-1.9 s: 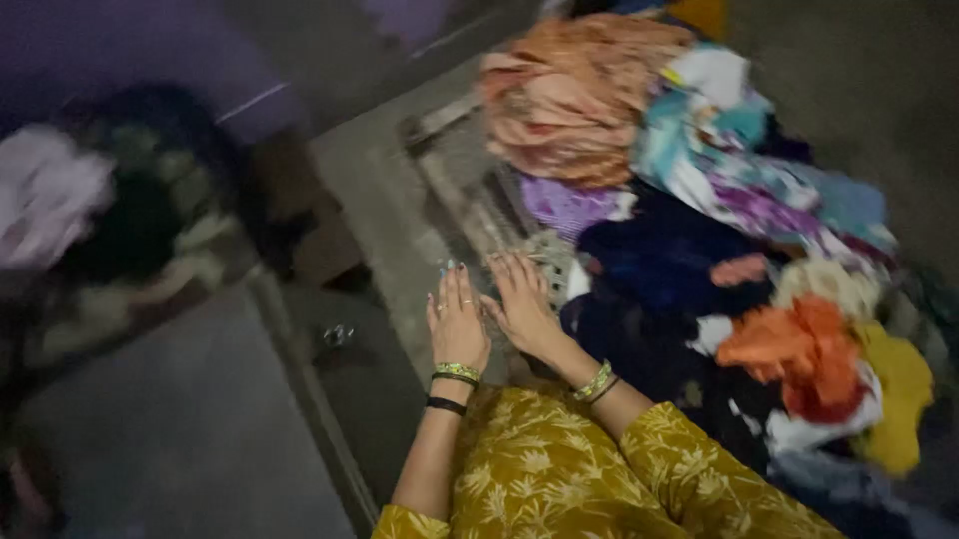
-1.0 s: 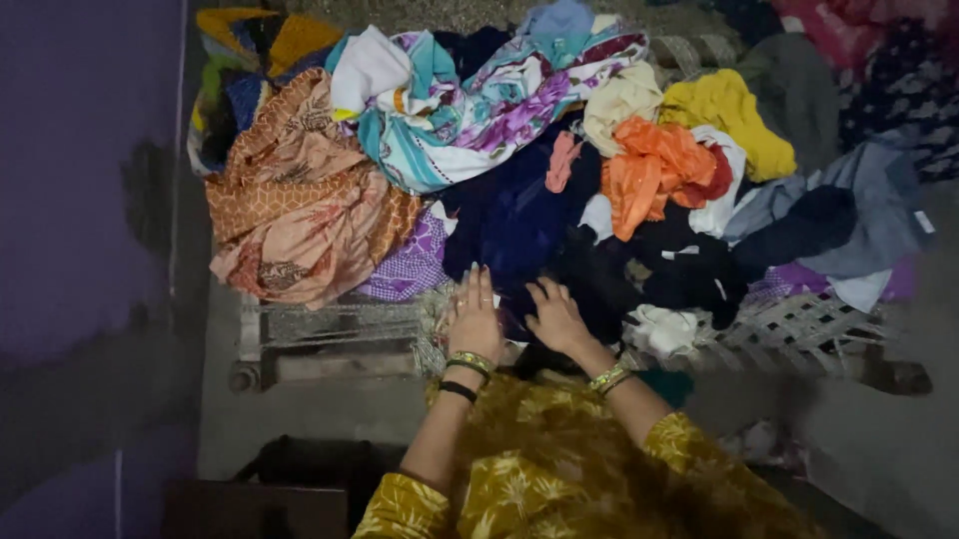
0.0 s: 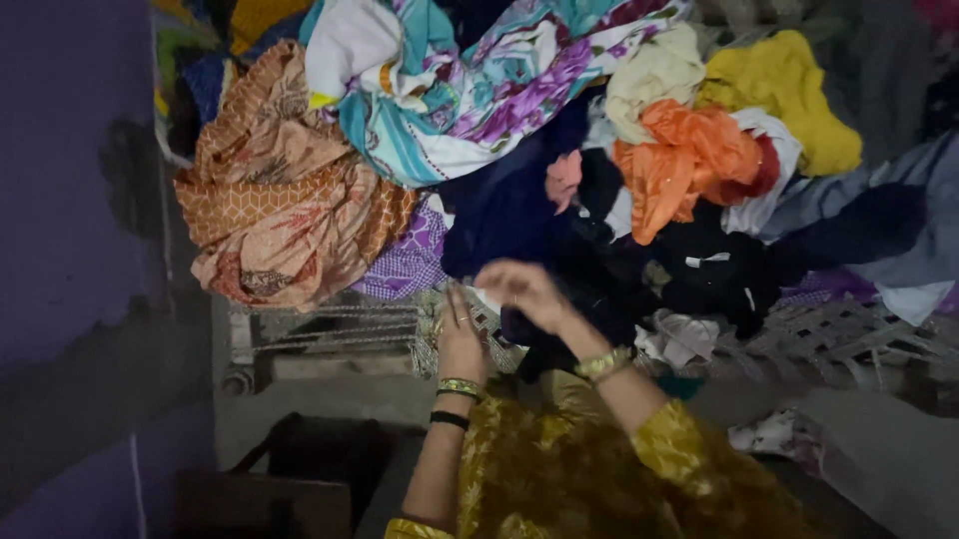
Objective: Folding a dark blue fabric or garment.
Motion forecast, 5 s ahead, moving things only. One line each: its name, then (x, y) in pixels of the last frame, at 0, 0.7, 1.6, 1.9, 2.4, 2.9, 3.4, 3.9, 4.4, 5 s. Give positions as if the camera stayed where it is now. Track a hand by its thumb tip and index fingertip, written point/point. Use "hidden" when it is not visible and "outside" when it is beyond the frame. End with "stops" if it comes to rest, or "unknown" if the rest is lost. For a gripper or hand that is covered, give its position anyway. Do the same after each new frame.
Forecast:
dark blue fabric: (506, 222) (502, 389) (478, 361) (497, 398) (458, 401) (462, 418) (348, 485) outside outside outside
left hand: (479, 336)/(452, 281) (496, 325)/(487, 298) (421, 449)/(407, 424) (415, 451)/(403, 425) (408, 443)/(395, 418) (410, 440)/(396, 417) (417, 462)/(396, 446) (410, 464)/(388, 455) (399, 476)/(376, 468) (371, 436)/(351, 427)
right hand: (491, 291)/(483, 281) (498, 484)/(479, 491) (475, 345)/(455, 330) (492, 417)/(475, 410) (520, 224)/(497, 234) (461, 300)/(446, 286) (410, 321)/(406, 307) outside (353, 451)/(336, 441) (375, 466)/(383, 455)

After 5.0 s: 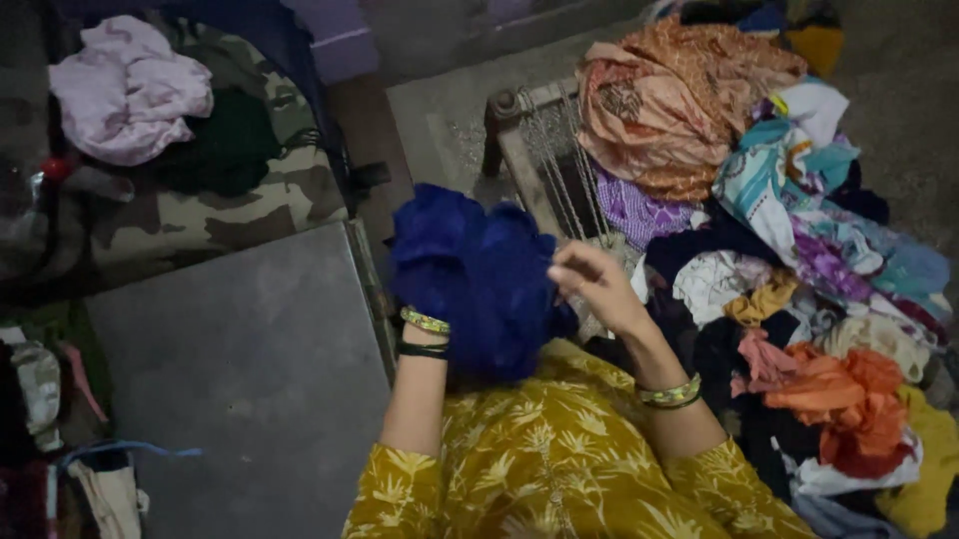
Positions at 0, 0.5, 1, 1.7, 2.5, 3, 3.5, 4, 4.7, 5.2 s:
dark blue fabric: (477, 284) (490, 283) (488, 293) (439, 269) (496, 283) (497, 294) (493, 298) (479, 285) (515, 291) (562, 249)
left hand: (485, 269)/(480, 249) (464, 287)/(456, 269) (484, 257)/(478, 243) (341, 210)/(343, 232) (499, 284)/(456, 219) (476, 270)/(467, 268) (511, 273)/(483, 228) (434, 244)/(411, 271) (502, 237)/(482, 223) (450, 281)/(431, 269)
right hand: (553, 272)/(558, 275) (553, 229)/(544, 205) (523, 259)/(521, 238) (542, 241)/(538, 235) (553, 255)/(536, 235) (572, 248)/(563, 229) (538, 262)/(532, 253) (558, 277)/(558, 271) (540, 266)/(538, 261) (732, 161)/(738, 166)

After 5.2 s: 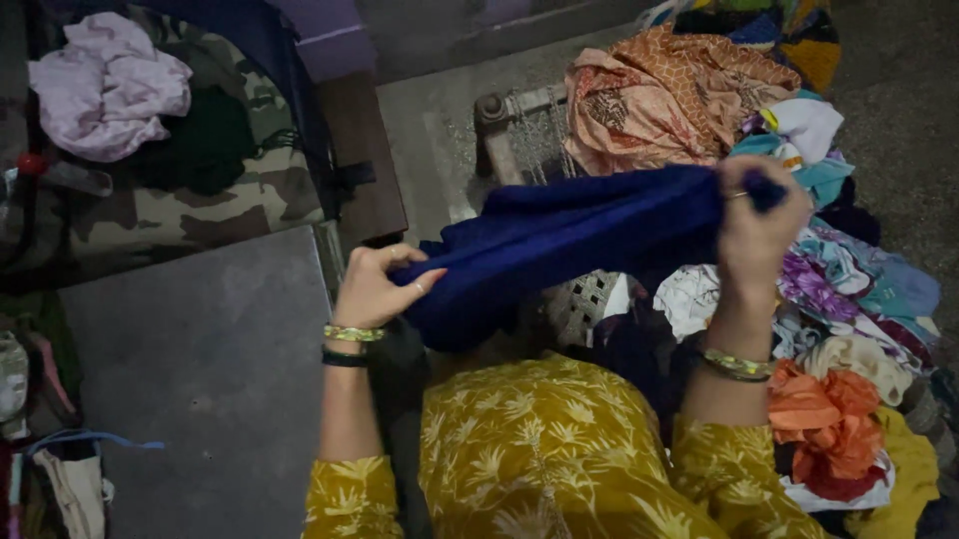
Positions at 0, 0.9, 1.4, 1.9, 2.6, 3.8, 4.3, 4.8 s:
dark blue fabric: (554, 244) (559, 269) (583, 262) (595, 263) (607, 262) (524, 286) (562, 277) (546, 271)
left hand: (440, 271)/(421, 259) (462, 288)/(450, 289) (415, 265)/(401, 244) (354, 276)/(346, 244) (410, 270)/(398, 254) (548, 288)/(539, 251) (445, 236)/(442, 224) (500, 249)/(504, 244)
right hand: (724, 165)/(728, 170) (656, 225)/(663, 232) (766, 199)/(773, 218) (844, 199)/(832, 228) (841, 211)/(836, 238) (540, 278)/(546, 272) (635, 286)/(656, 273) (600, 249)/(606, 188)

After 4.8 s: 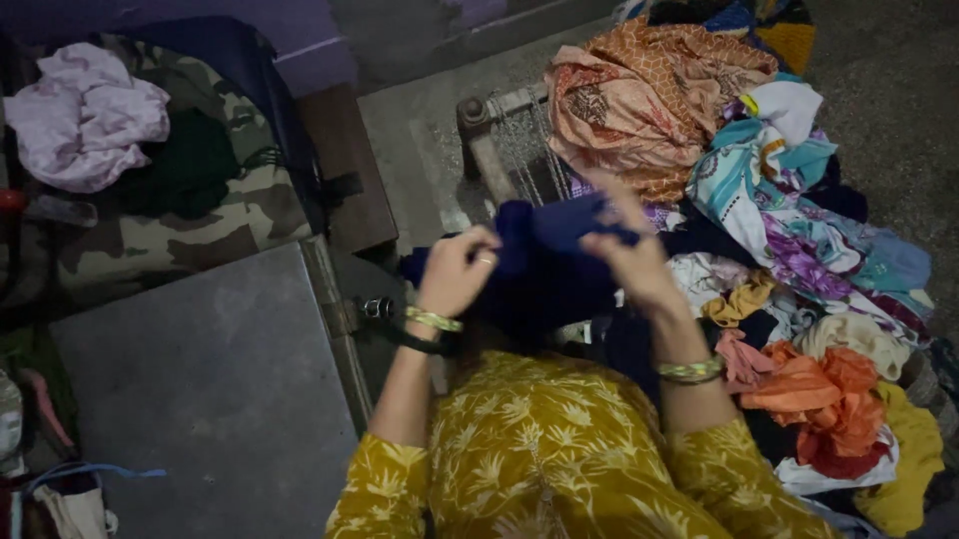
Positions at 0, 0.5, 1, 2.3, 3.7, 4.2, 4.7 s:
dark blue fabric: (536, 269) (537, 294) (586, 283) (594, 254) (624, 249) (516, 286) (554, 276)
left hand: (489, 250)/(493, 244) (527, 267)/(526, 221) (479, 258)/(481, 241) (441, 242)/(445, 229) (411, 253)/(410, 238) (538, 255)/(556, 232) (484, 260)/(493, 235)
right hand: (589, 244)/(591, 183) (555, 261)/(559, 259) (709, 273)/(706, 262) (710, 249)/(743, 228) (812, 210)/(808, 209) (538, 272)/(551, 253) (597, 272)/(613, 267)

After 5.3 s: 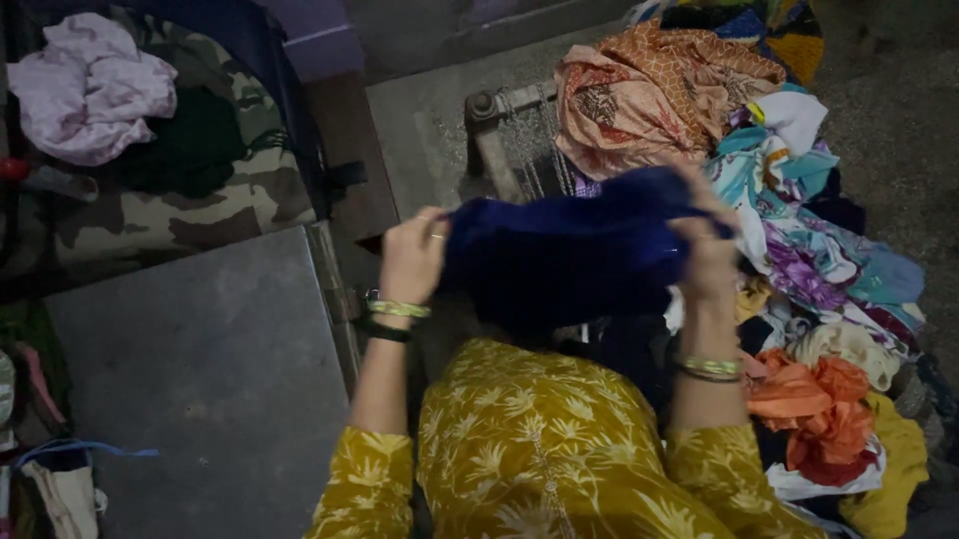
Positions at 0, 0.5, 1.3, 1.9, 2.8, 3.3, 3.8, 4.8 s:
dark blue fabric: (566, 255) (516, 278) (539, 264) (541, 292) (544, 320) (555, 264) (541, 281) (581, 255)
left hand: (444, 222)/(444, 211) (509, 271)/(510, 247) (466, 274)/(469, 271) (528, 295)/(515, 278) (552, 251)/(526, 250) (427, 264)/(437, 238) (524, 241)/(529, 233) (408, 253)/(411, 234)
right hand: (675, 231)/(667, 167) (532, 265)/(560, 265) (560, 255)/(579, 228) (556, 282)/(564, 280) (524, 302)/(520, 274) (645, 229)/(641, 213) (575, 226)/(578, 229) (753, 196)/(744, 191)

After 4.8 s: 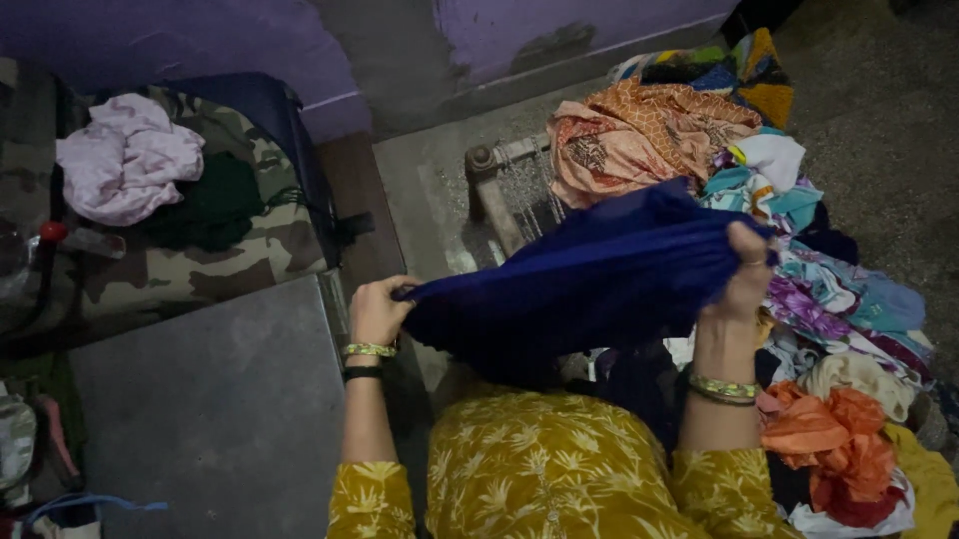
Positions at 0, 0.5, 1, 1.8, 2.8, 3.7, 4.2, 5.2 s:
dark blue fabric: (577, 292) (618, 281) (635, 281) (461, 293) (486, 314) (486, 312) (497, 297) (531, 290)
left hand: (414, 298)/(417, 280) (378, 290)/(385, 269) (353, 296)/(352, 285) (424, 149)/(425, 129) (462, 250)/(477, 235) (490, 244)/(468, 204) (478, 273)/(470, 254) (496, 325)/(492, 269)
right hand: (732, 230)/(723, 225) (819, 236)/(787, 199) (876, 256)/(825, 231) (493, 300)/(508, 283) (479, 254)/(469, 234) (493, 240)/(503, 221) (519, 223)/(526, 204) (607, 222)/(621, 206)

